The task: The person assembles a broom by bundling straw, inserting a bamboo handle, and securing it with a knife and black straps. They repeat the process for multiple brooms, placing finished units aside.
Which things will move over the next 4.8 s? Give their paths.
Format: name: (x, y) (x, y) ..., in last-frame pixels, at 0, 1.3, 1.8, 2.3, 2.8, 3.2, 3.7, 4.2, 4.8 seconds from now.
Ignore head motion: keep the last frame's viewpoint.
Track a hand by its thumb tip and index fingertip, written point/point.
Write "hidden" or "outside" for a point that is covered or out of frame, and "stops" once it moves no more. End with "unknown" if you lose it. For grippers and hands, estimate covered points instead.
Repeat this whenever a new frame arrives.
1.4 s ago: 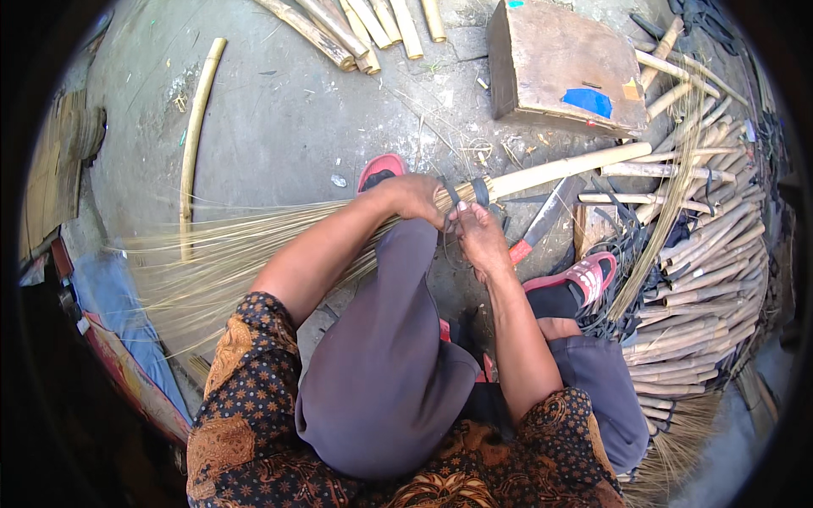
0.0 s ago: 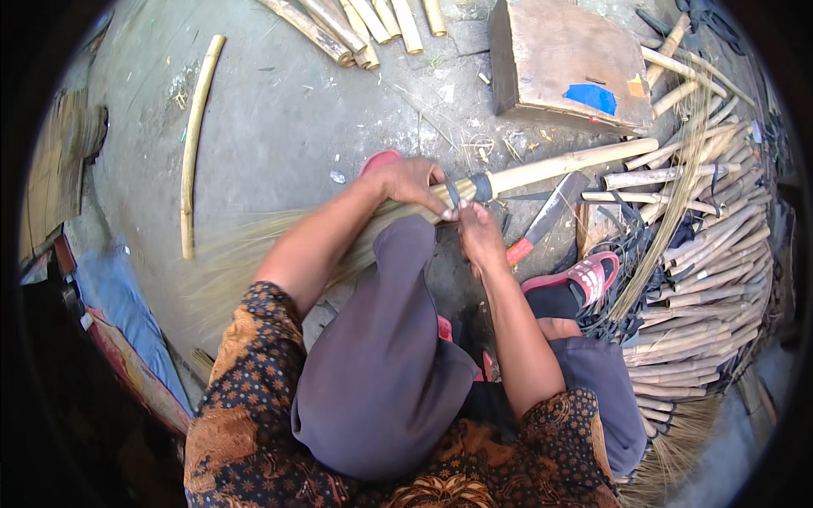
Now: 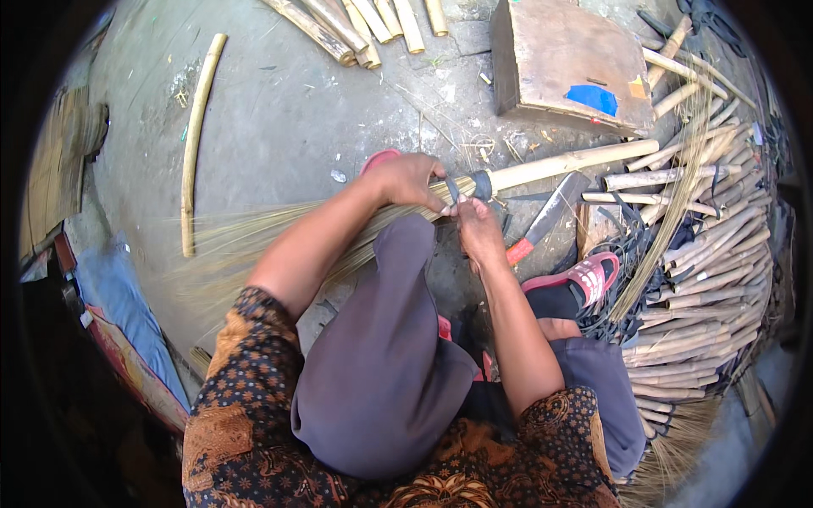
left hand: (444, 217)/(443, 190) (445, 210)/(436, 168) (441, 203)/(430, 173) (442, 200)/(428, 173) (453, 197)/(436, 175) (469, 207)/(455, 225) (466, 221)/(438, 189) (465, 220)/(445, 191) (462, 208)/(441, 182)
right hand: (462, 199)/(452, 216) (460, 188)/(450, 205) (457, 187)/(445, 196) (475, 240)/(462, 251) (458, 240)/(448, 251) (453, 208)/(448, 201) (542, 203)/(516, 180) (472, 177)/(474, 177) (460, 215)/(466, 217)

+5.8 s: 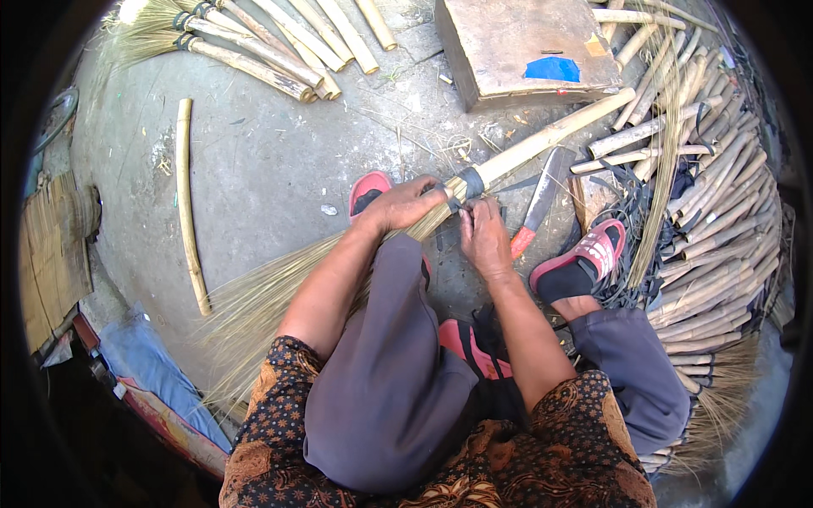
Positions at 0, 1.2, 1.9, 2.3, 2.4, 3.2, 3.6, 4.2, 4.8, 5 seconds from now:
straw broom with bamboo handle: (455, 189) (269, 73) (271, 37) outside outside outside stops
black binding strap: (451, 201) (243, 67) (229, 30) outside hidden hidden hidden hidden hidden hidden
thin bundle of straw: (662, 184) (662, 184) (662, 184) (662, 184) (662, 184) (662, 184) (702, 162) (737, 177) (750, 251) (703, 166)
left hand: (454, 198)/(437, 189) (173, 118)/(205, 107) (234, 70)/(240, 67) (425, 205)/(419, 194) (426, 211)/(421, 203) (396, 192)/(394, 197) (411, 200)/(391, 197) (528, 142)/(518, 131) (589, 154)/(584, 139) (647, 211)/(650, 189)
right hand: (463, 214)/(470, 207) (467, 229)/(479, 223) (440, 230)/(456, 227) (378, 81)/(397, 77) (364, 53)/(383, 40) (691, 200)/(700, 204) (629, 220)/(651, 220) (673, 218)/(671, 222) (726, 230)/(721, 215) (711, 193)/(699, 168)

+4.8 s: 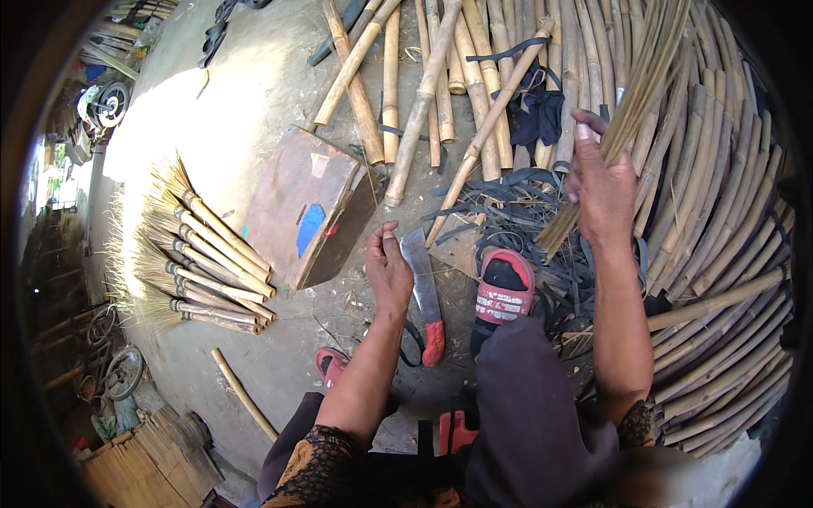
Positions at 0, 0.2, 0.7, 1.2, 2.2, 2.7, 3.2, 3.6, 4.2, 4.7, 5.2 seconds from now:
thin bundle of straw: (635, 102) (513, 92) (302, 104) (59, 299) (77, 303) (223, 180) (383, 13) (208, 244) hidden outside (285, 468)
thin bamboo pole: (489, 127) (489, 127) (489, 127) (488, 118) (482, 74) (482, 74) (482, 74) (482, 74) hidden hidden hidden
thick pale bamboo pole: (423, 102) (423, 102) (423, 102) (423, 102) (453, 36) (544, 65) (544, 65) (544, 65) hidden hidden hidden
short black strap: hidden hidden hidden (264, 430) (232, 384) (318, 369) (406, 293) (404, 302) hidden hidden hidden
left hand: (402, 238)/(395, 226) (454, 251)/(444, 223) (363, 260)/(369, 263) (189, 376)/(206, 377) (192, 376)/(206, 378) (304, 343)/(314, 348) (417, 310)/(405, 297) (336, 286)/(319, 265) (152, 478)/(185, 495) (191, 489)/(203, 485) (313, 422)/(325, 414)
right hand: (578, 129)/(562, 119) (470, 155)/(450, 141) (377, 188)/(389, 159) (456, 159)/(479, 148) (447, 137)/(449, 120) (261, 277)/(263, 219) (351, 51)/(332, 55) (327, 237)/(327, 226) (248, 495)/(231, 437) (246, 421)/(240, 374) (358, 293)/(365, 266)

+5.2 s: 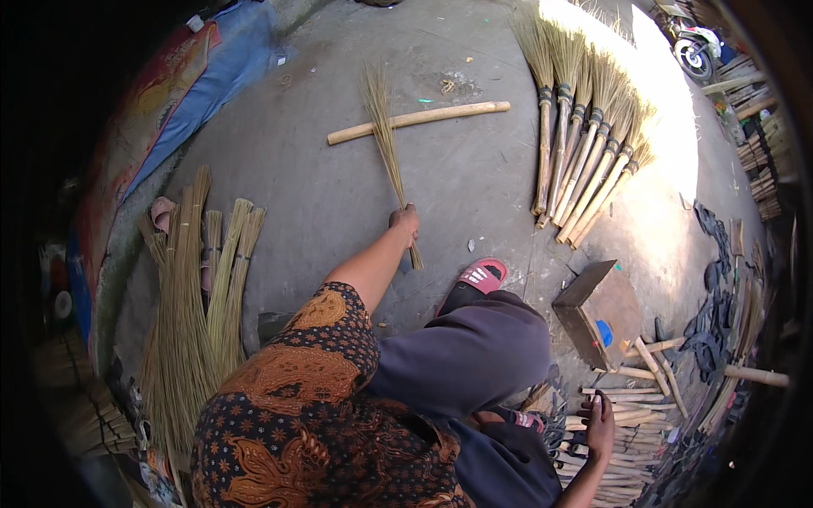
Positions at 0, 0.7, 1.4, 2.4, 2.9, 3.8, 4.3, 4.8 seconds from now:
thin bundle of straw: (391, 165) (382, 164) (382, 164) (382, 164) (382, 164) (382, 164) (419, 149) (482, 153)
thick bundle of straw: (224, 292) (214, 287) (248, 252) (505, 145) (562, 258) (698, 261) (625, 241) (568, 197)
left hand: (411, 200)/(413, 215) (250, 279)/(231, 275) (273, 242)/(270, 233) (576, 329)/(584, 315) (566, 305)/(582, 285) (352, 211)/(318, 218) (419, 167)/(408, 170) (499, 172)/(480, 168)
right hand: (597, 399)/(595, 392) (601, 407)/(596, 410) (610, 382)/(627, 365) (586, 374)/(617, 358) (626, 389)/(643, 376) (608, 421)/(616, 421) (588, 402)/(596, 397) (534, 317)/(539, 315)

